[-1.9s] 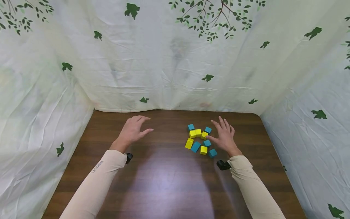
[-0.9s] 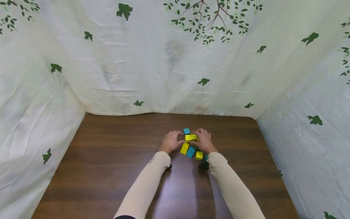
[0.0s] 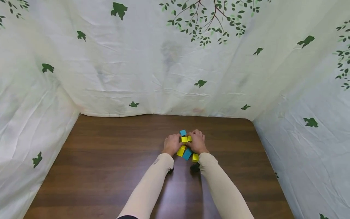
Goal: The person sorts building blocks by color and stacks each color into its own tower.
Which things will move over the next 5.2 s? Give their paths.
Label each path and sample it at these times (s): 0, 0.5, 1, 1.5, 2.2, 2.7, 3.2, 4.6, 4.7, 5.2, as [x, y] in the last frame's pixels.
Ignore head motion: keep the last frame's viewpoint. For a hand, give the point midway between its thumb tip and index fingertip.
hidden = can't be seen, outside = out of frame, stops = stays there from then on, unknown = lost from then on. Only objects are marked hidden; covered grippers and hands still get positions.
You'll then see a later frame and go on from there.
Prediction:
yellow cube: [184, 140] [182, 140] [166, 143] [147, 148] [143, 149] stops
left hand: [177, 140] [175, 140] [160, 143] [140, 148] [137, 149] stops
right hand: [181, 139] [178, 140] [163, 143] [143, 148] [140, 150] [141, 150] [150, 145] [191, 157] stops

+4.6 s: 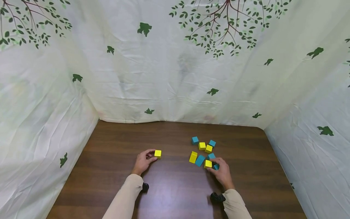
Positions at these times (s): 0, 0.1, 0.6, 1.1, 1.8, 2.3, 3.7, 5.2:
yellow cube: [208, 164] [208, 164] [208, 164] [208, 164] [207, 160] [202, 157] [169, 154] [164, 154]
right hand: [203, 163] [204, 164] [204, 164] [205, 164] [203, 160] [197, 157] [165, 154] [161, 155]

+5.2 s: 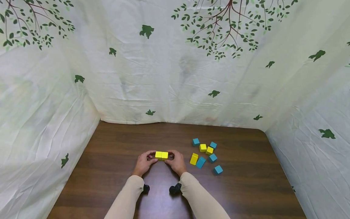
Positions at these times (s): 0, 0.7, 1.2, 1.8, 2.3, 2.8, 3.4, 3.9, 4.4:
yellow cube: [203, 148] [203, 148] [203, 148] [203, 148] [202, 148] [202, 148] [201, 148] [198, 145] [187, 147]
right hand: [162, 156] [182, 148] [197, 145] [198, 147] [198, 148] [198, 148] [198, 148] [195, 145] [183, 147]

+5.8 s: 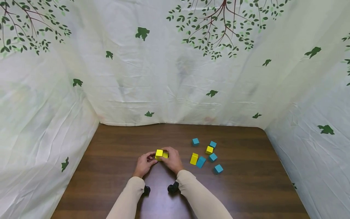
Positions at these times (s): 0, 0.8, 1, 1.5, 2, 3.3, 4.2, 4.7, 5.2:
right hand: [156, 153] [155, 153] [155, 153] [154, 153] [156, 152] [205, 150] [203, 150] stops

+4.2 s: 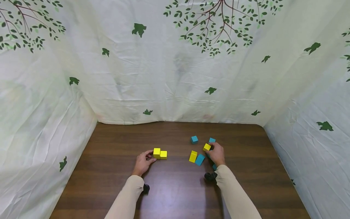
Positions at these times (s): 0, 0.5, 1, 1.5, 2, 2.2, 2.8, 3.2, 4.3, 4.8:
yellow cube: [207, 147] [206, 148] [206, 147] [203, 146] [192, 147] [186, 151] [171, 153] [167, 152] [164, 152] [163, 152]
right hand: [202, 147] [202, 148] [201, 147] [198, 146] [187, 148] [181, 151] [166, 153] [162, 152] [159, 152] [159, 152]

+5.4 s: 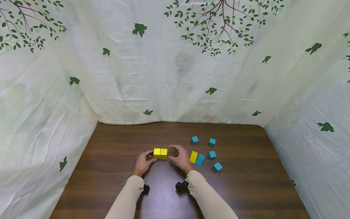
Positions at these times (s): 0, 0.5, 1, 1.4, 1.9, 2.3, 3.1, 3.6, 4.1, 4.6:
yellow triangular block: [194, 157] [194, 157] [194, 157] [193, 157] [190, 157] [187, 157] [183, 157] [181, 157] [176, 151] [169, 148]
right hand: [164, 151] [183, 147] [192, 151] [189, 154] [186, 155] [183, 157] [179, 158] [177, 156] [173, 151] [166, 148]

